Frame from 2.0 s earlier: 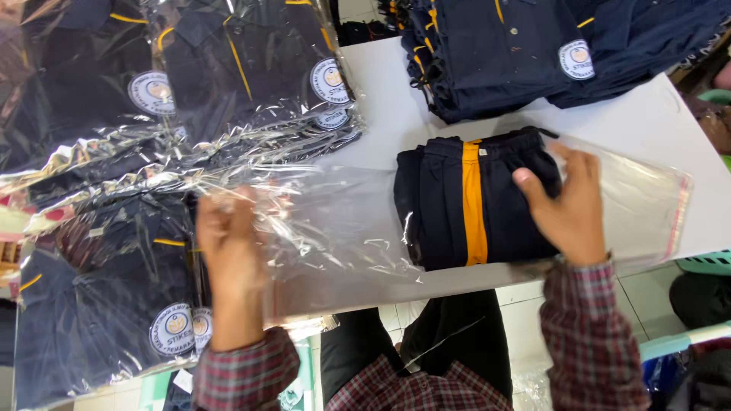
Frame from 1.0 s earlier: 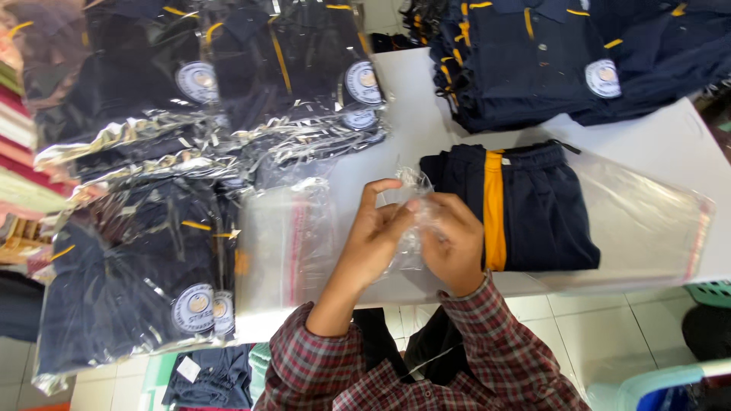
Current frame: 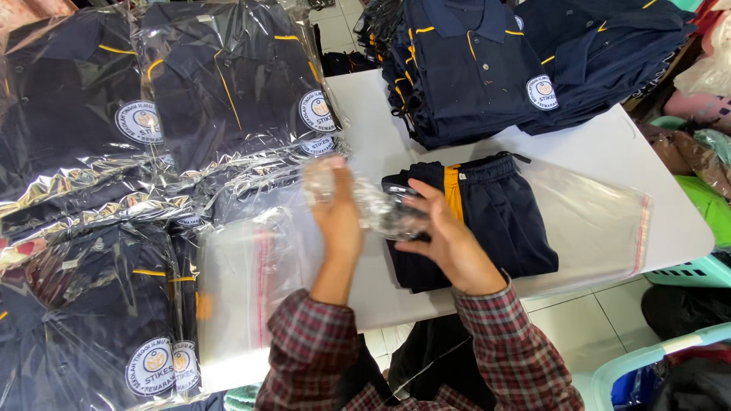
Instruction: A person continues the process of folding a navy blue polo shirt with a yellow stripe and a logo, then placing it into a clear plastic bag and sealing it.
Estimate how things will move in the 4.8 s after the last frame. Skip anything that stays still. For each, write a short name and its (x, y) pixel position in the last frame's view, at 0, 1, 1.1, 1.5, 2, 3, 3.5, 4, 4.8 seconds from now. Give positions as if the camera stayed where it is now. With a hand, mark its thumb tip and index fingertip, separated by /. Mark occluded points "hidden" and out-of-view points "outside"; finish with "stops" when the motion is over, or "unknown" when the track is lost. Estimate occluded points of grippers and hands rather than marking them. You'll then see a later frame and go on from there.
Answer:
crumpled clear plastic bag: (360, 200) (608, 128) (600, 137) (628, 150) stops
clear plastic bag with adhesive strip: (583, 223) (583, 223) (583, 223) (583, 223) (583, 223) (563, 234) (623, 227) (389, 200) (339, 223)
folded navy garment with yellow stripe: (474, 223) (474, 223) (474, 223) (474, 223) (474, 223) (438, 215) (442, 224) (414, 244) (414, 244)
left hand: (352, 173)/(342, 170) (491, 292)/(483, 227) (482, 292)/(481, 229) (456, 283)/(459, 233) (459, 280)/(459, 230) (409, 247)/(444, 237) (483, 305)/(467, 256) (459, 271)/(416, 227) (366, 236)/(372, 229)
right hand: (439, 201)/(414, 181) (608, 150)/(635, 105) (596, 154)/(617, 125) (638, 146)/(655, 106) (698, 179)/(688, 176) (557, 245)/(556, 243) (719, 109)/(714, 128) (468, 146)/(460, 152) (403, 224)/(407, 216)

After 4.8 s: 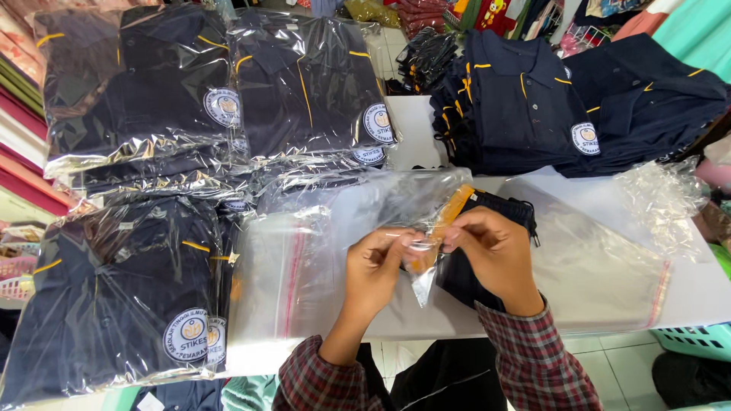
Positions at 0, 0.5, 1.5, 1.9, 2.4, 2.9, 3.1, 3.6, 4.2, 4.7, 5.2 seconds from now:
clear plastic bag with adhesive strip: (394, 217) (384, 212) (372, 226) (365, 232) (363, 255) (357, 254) (360, 251) (361, 247) (352, 259) (361, 229) (353, 250)
left hand: (410, 236)/(415, 230) (394, 246)/(370, 210) (385, 210)/(363, 184) (343, 202)/(352, 176) (317, 198)/(370, 158) (360, 201)/(349, 183) (342, 228)/(338, 164) (338, 197)/(303, 185) (337, 194)/(320, 180) (329, 197)/(314, 140) (306, 194)/(301, 185)
right hand: (445, 231)/(449, 224) (475, 224)/(462, 216) (428, 268)/(413, 272) (430, 287)/(406, 266) (359, 339)/(385, 349) (432, 297)/(423, 292) (448, 309)/(428, 304) (455, 322)/(450, 305) (447, 326)/(435, 314) (430, 323)/(422, 315) (457, 313)/(447, 286)

